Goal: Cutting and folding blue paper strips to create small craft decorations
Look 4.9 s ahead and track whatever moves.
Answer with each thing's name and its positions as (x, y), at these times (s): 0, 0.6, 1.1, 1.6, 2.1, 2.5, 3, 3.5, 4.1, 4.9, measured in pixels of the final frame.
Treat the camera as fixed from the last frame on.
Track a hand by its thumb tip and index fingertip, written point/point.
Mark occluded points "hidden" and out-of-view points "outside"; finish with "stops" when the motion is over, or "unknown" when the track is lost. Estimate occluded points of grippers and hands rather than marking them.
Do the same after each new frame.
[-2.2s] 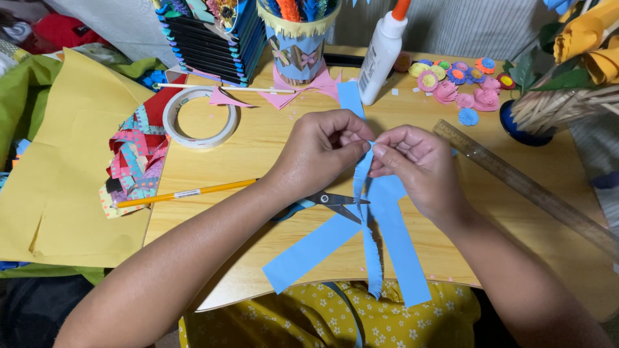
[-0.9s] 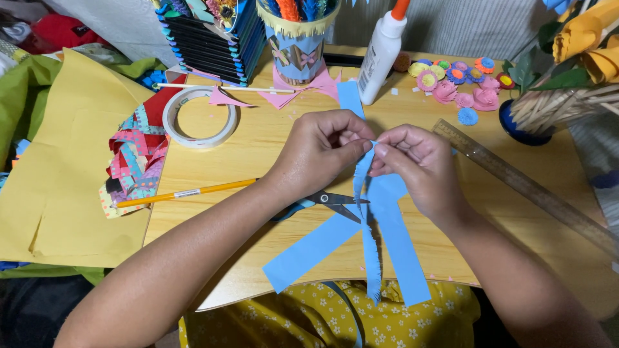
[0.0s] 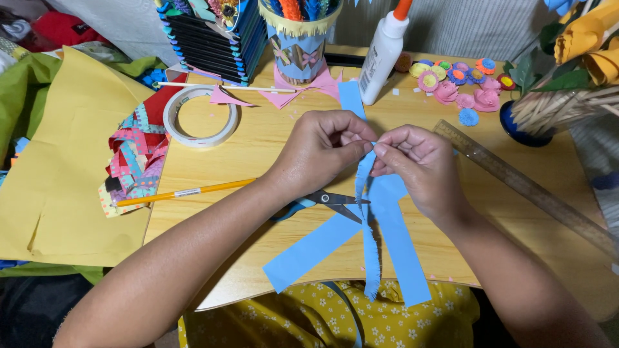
fringed blue paper strip: (366, 227) (369, 227) (368, 228) (367, 228) (365, 227) (367, 227) (368, 225) (347, 232) (350, 158) (367, 148)
left hand: (368, 148)/(376, 142) (367, 148)/(375, 141) (366, 148)/(377, 143) (366, 149)/(373, 143) (366, 149)/(375, 143) (369, 150)/(375, 141) (375, 148)/(382, 140) (376, 173)/(384, 123) (347, 181)/(373, 138) (369, 153)/(384, 100)
right hand: (377, 147)/(377, 147) (371, 152)/(377, 146) (377, 145)/(377, 146) (376, 148)/(376, 145) (376, 148)/(377, 145) (376, 145)/(379, 142) (389, 151)/(386, 139) (381, 185)/(371, 144) (405, 144)/(410, 121) (365, 161)/(373, 137)

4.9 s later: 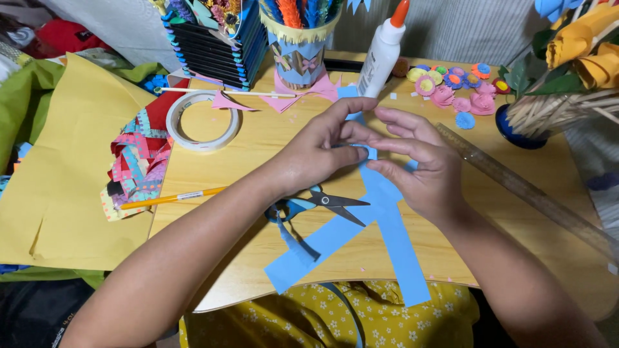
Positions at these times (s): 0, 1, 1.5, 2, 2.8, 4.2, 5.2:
left hand: (368, 156)/(382, 104) (367, 154)/(372, 96) (366, 157)/(376, 99) (370, 161)/(369, 102) (364, 160)/(371, 101) (368, 160)/(370, 97) (366, 158)/(364, 96)

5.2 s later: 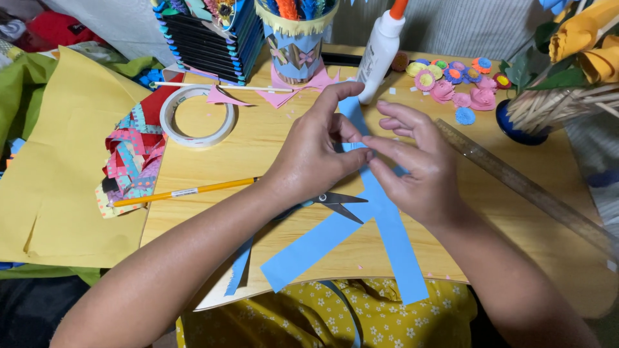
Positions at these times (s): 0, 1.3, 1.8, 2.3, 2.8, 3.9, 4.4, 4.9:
fringed blue paper strip: (356, 147) (369, 152) (363, 149) (358, 154) (371, 152) (372, 157) (358, 154) (363, 150)
left hand: (365, 155)/(364, 92) (360, 153)/(372, 99) (357, 153)/(366, 98) (364, 158)/(365, 99) (367, 157)/(372, 94) (361, 159)/(375, 102) (366, 161)/(367, 102) (369, 160)/(372, 90)
right hand: (364, 152)/(365, 141) (364, 163)/(369, 141) (367, 158)/(368, 142) (374, 150)/(365, 145) (368, 156)/(370, 137) (369, 161)/(373, 147) (372, 151)/(372, 150) (370, 159)/(380, 139)

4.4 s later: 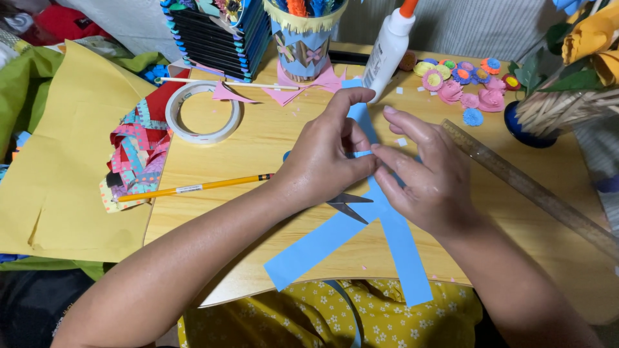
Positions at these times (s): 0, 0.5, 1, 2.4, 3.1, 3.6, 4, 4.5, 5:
fringed blue paper strip: (364, 154) (369, 150) (380, 156) (372, 147) (383, 152) (378, 150) (369, 153) (372, 150) (380, 151)
left hand: (372, 160)/(374, 101) (375, 159)/(379, 89) (377, 158)/(380, 88) (379, 153)/(378, 86) (378, 157)/(378, 84) (378, 153)/(377, 84) (377, 162)/(376, 90) (380, 158)/(380, 79) (378, 154)/(377, 78)
right hand: (378, 150)/(378, 150) (375, 159)/(386, 139) (373, 163)/(380, 148) (375, 161)/(389, 130) (381, 161)/(387, 143) (378, 158)/(386, 143) (383, 154)/(378, 147) (380, 157)/(389, 136) (379, 161)/(387, 144)

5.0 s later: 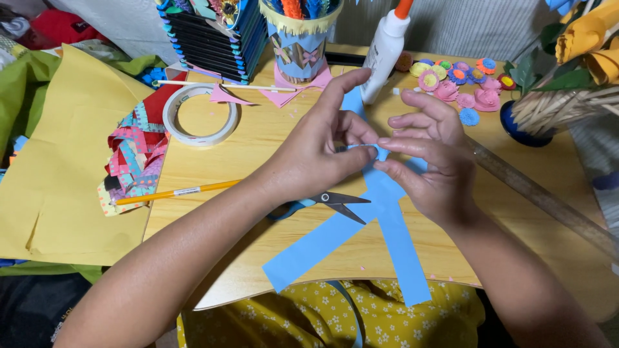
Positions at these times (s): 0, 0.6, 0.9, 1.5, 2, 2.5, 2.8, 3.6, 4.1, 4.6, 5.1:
left hand: (375, 154)/(373, 78) (370, 150)/(368, 77) (376, 152)/(362, 79) (380, 156)/(371, 81) (381, 156)/(376, 84) (374, 162)/(373, 91) (375, 155)/(370, 85) (369, 162)/(373, 85) (381, 157)/(376, 86) (371, 151)/(368, 98) (377, 149)/(364, 86)

